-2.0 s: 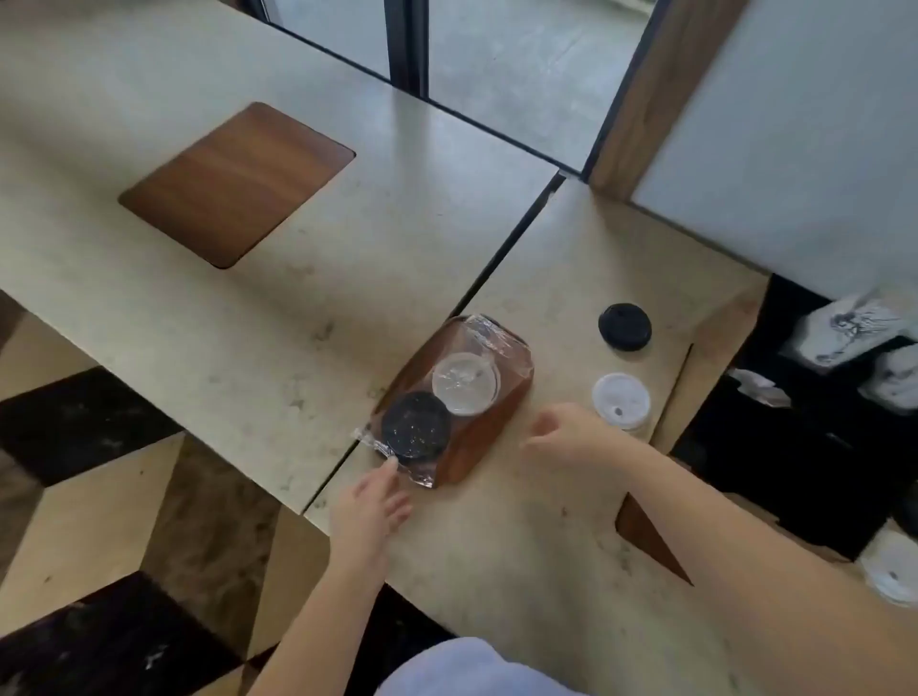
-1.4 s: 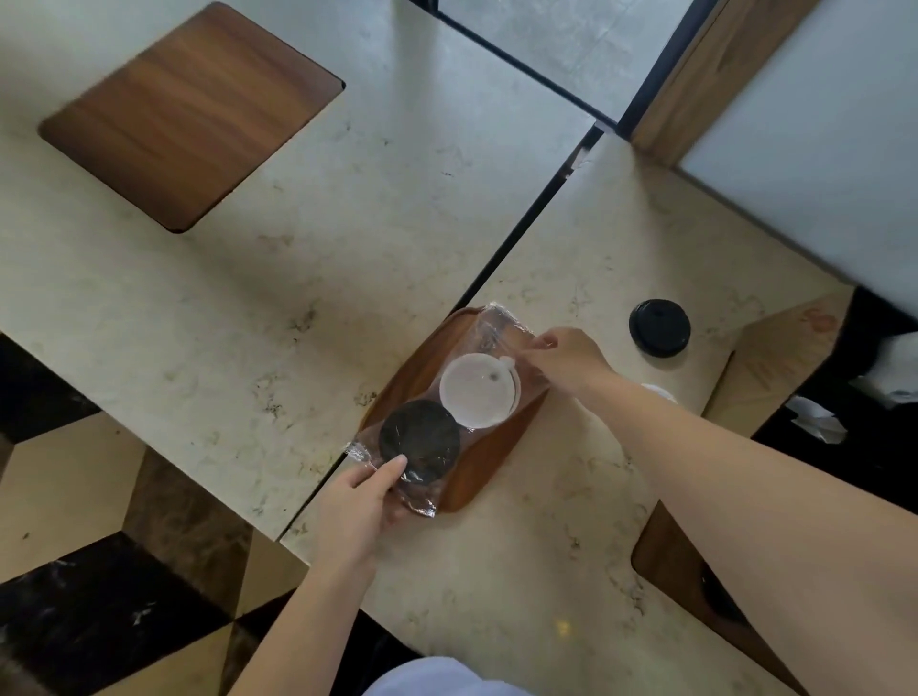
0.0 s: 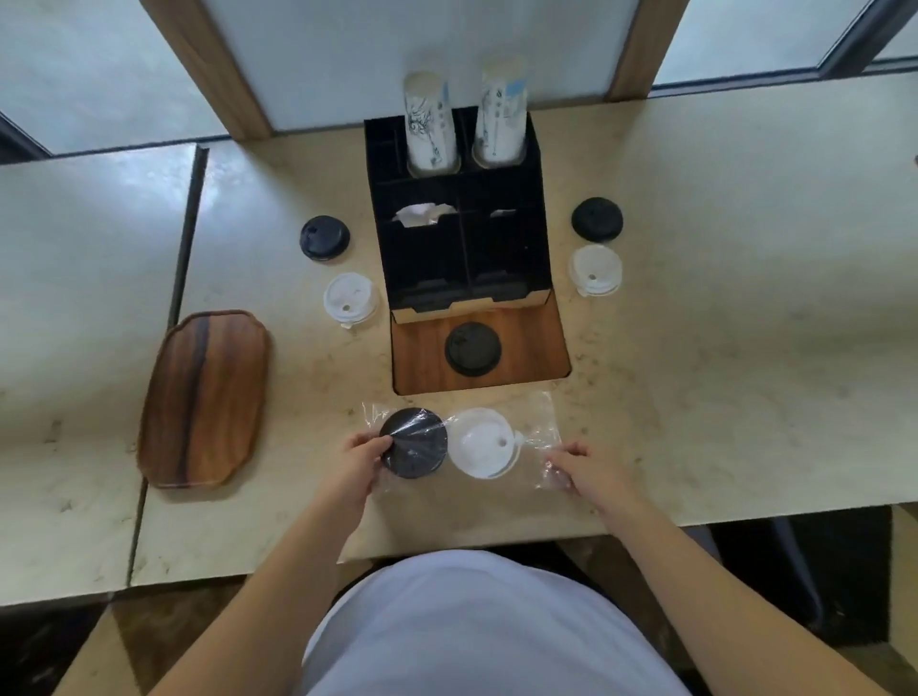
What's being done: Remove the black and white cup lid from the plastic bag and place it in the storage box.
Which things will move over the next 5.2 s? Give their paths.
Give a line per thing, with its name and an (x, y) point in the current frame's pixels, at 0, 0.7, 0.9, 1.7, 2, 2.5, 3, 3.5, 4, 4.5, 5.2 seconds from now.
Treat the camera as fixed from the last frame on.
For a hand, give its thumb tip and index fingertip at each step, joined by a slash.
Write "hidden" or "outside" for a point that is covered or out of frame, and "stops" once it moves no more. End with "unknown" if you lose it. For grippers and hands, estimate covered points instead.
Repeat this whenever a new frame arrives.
clear plastic bag: (462, 442) (459, 440) (457, 439) (482, 441) (485, 442) (482, 439) (483, 440) (485, 440) (480, 433) stops
stack of white cup lids: (482, 442) (486, 442) (484, 441) (488, 441) (488, 441) (477, 441) (478, 441) (479, 441) (557, 416) (496, 264) (497, 268)
left hand: (389, 444)/(386, 442) (466, 477)/(485, 412) (468, 464)/(482, 407) (477, 470)/(481, 415) (485, 473)/(486, 408) (419, 480)/(416, 404) (414, 476)/(416, 410) (418, 475)/(415, 407) (424, 476)/(416, 407) (418, 476)/(416, 407) (416, 481)/(414, 412)
right hand: (545, 455)/(547, 460) (515, 434)/(533, 425) (508, 445)/(525, 444) (582, 437)/(591, 448) (586, 431)/(592, 441) (560, 427)/(550, 423) (500, 439)/(501, 436) (499, 446)/(505, 447) (550, 403)/(561, 396) (506, 274)/(514, 254) (518, 286)/(507, 270)

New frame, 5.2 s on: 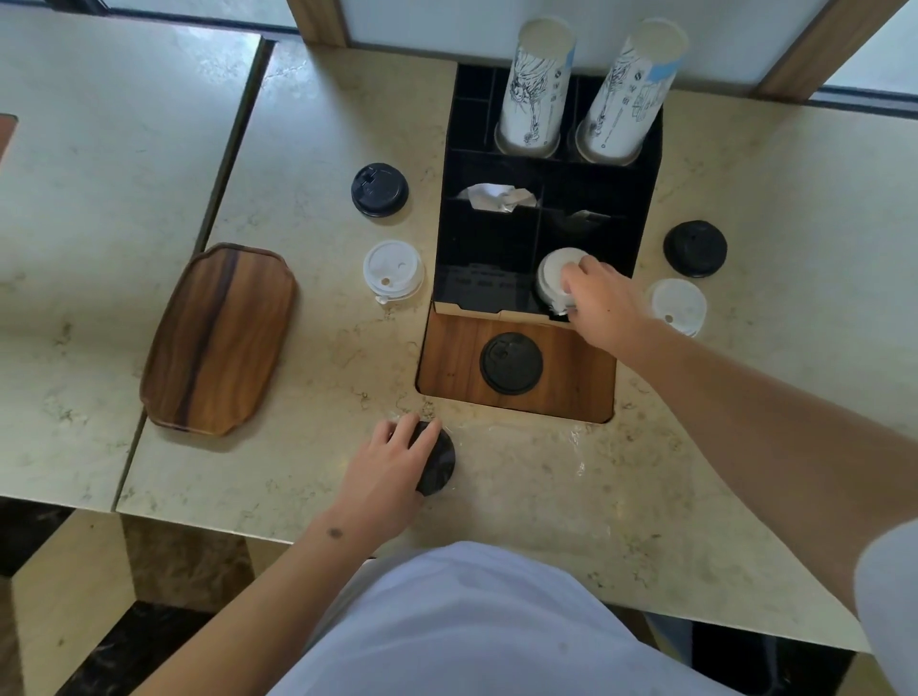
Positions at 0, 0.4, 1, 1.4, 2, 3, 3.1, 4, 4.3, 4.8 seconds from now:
clear plastic bag: (495, 462) (497, 464) (502, 470) (514, 484) (522, 487) (458, 458) (443, 449) (427, 445) (438, 433) (437, 422)
stack of black cup lids: (432, 456) (432, 456) (433, 456) (455, 467) (461, 462) (490, 452) (498, 441) (484, 252) (486, 264) (489, 272)
left hand: (415, 494)/(431, 421) (417, 489)/(433, 416) (425, 485)/(437, 417) (454, 504)/(461, 428) (477, 472)/(450, 407) (371, 445)/(372, 448) (354, 444)/(356, 445) (337, 424)/(337, 429) (345, 417)/(345, 424) (345, 424)/(346, 427)
right hand: (581, 309)/(574, 287) (589, 315)/(583, 291) (575, 479)/(567, 474) (523, 497)/(509, 479) (485, 470)/(485, 470) (522, 459)/(512, 452) (523, 440)/(520, 447) (489, 273)/(502, 238) (498, 293)/(500, 254) (503, 297)/(516, 288)

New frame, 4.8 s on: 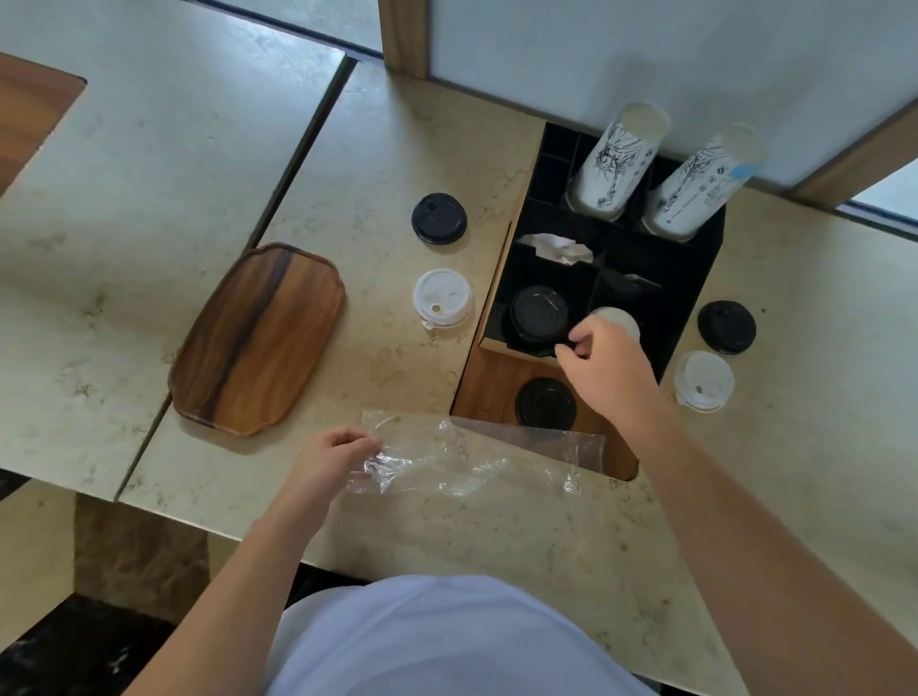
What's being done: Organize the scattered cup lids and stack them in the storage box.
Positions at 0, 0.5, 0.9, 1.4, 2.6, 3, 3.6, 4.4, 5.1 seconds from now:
clear plastic bag: (476, 458) (457, 459) (379, 466) (349, 442) (325, 408) stops
black cup lid: (545, 406) (545, 406) (545, 406) hidden (543, 405) (532, 415) (556, 451) (596, 423) (633, 370)
left hand: (379, 444)/(379, 448) (355, 477)/(357, 483) (275, 517)/(282, 526) (271, 519)/(271, 540) (498, 456)/(492, 442) (506, 419)/(503, 436) (572, 405)/(596, 439) (625, 381)/(642, 401) (651, 329)/(677, 352)
right hand: (559, 346)/(571, 339) (550, 465)/(553, 467) (450, 396)/(451, 393) (389, 368)/(390, 365) (533, 433)/(574, 385) (521, 444)/(547, 392) (561, 502)/(564, 398) (670, 399)/(664, 381) (714, 321)/(757, 320)

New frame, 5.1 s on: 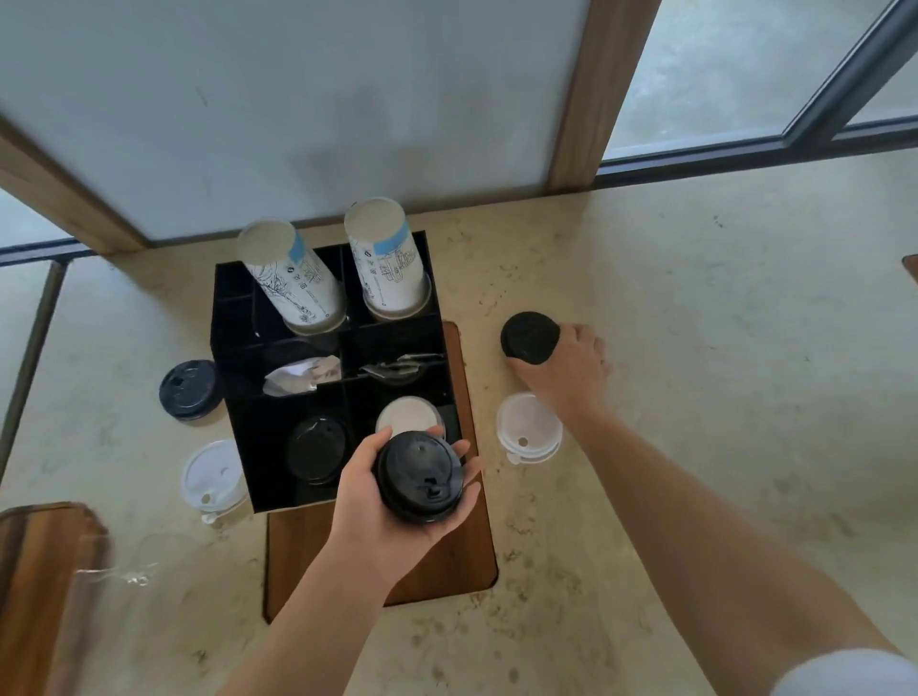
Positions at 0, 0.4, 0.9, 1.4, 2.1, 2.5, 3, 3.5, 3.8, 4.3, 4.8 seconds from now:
black cup lid: (419, 476) (396, 528) outside outside (69, 621) (98, 560) (80, 604) outside outside outside outside
black cup lid: (531, 337) (461, 451) (354, 677) outside (101, 593) (121, 541) (108, 578) outside outside outside outside
black cup lid: (191, 389) (191, 389) (191, 389) (191, 389) (191, 389) (184, 388) (28, 502) outside outside outside outside
left hand: (402, 432)/(450, 437) (394, 478)/(448, 494) (343, 620)/(404, 615) (200, 665)/outside (25, 563)/(103, 534) (52, 531)/(108, 490) (37, 555)/(108, 521) outside outside outside outside
right hand: (509, 360)/(556, 333) (444, 519)/(463, 417) outside/(283, 647) outside (131, 418)/(134, 388) (171, 420)/(199, 364) (2, 542)/(10, 472) outside outside outside outside

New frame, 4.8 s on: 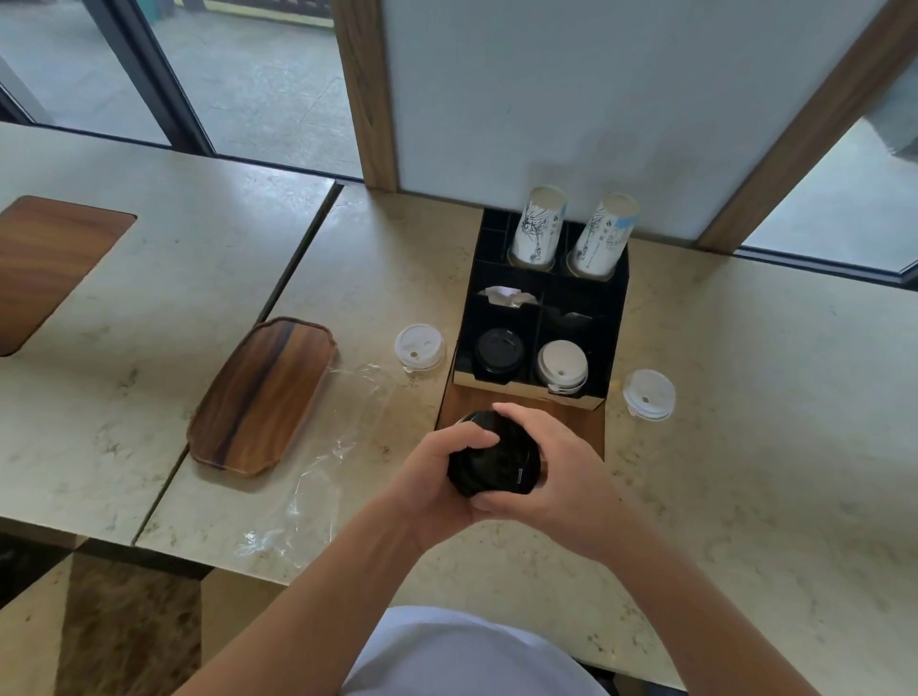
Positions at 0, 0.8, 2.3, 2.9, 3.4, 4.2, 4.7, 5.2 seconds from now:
black cup lid: (486, 459) (503, 411) (556, 358) (557, 358) (550, 373) (505, 359) (500, 358) (500, 365)
black cup lid: (491, 455) (507, 407) (565, 355) (564, 357) (555, 372) (509, 355) (503, 352) (502, 360)
black cup lid: (496, 451) (511, 402) (596, 359) (575, 355) (563, 373) (558, 427) (565, 418) (560, 413)
left hand: (501, 447)/(521, 435) (482, 366)/(530, 390) (546, 351)/(556, 358) (541, 357)/(556, 369) (555, 366)/(555, 378) (505, 371)/(517, 340) (503, 363)/(496, 337) (483, 372)/(511, 339)
right hand: (472, 502)/(489, 403) (484, 432)/(508, 369) (585, 361)/(571, 349) (547, 377)/(576, 323) (529, 401)/(547, 347) (562, 418)/(572, 422) (572, 409)/(573, 393) (563, 399)/(569, 394)

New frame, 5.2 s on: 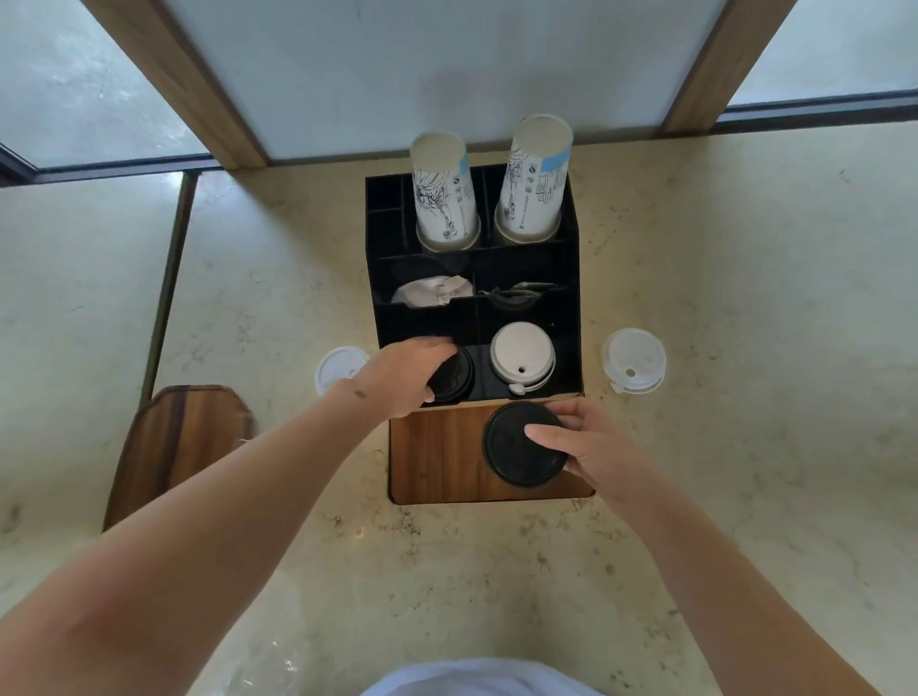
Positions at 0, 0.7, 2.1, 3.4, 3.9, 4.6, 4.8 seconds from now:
black cup lid: (525, 443) (451, 344) (429, 368) (440, 363) stops
white cup lid: (341, 372) (341, 372) (341, 372) (312, 428) (486, 468) (617, 425) (604, 426)
left hand: (428, 393)/(452, 341) (415, 333)/(416, 331) (420, 377)/(414, 374) (313, 436)/(361, 426) (461, 424)/(509, 425) (603, 384)/(646, 401) (597, 388)/(629, 402)
right hand: (524, 428)/(533, 410) (424, 326)/(413, 297) (442, 386)/(426, 322) (305, 460)/(304, 398) (527, 413)/(541, 389) (612, 391)/(639, 332) (624, 385)/(657, 327)

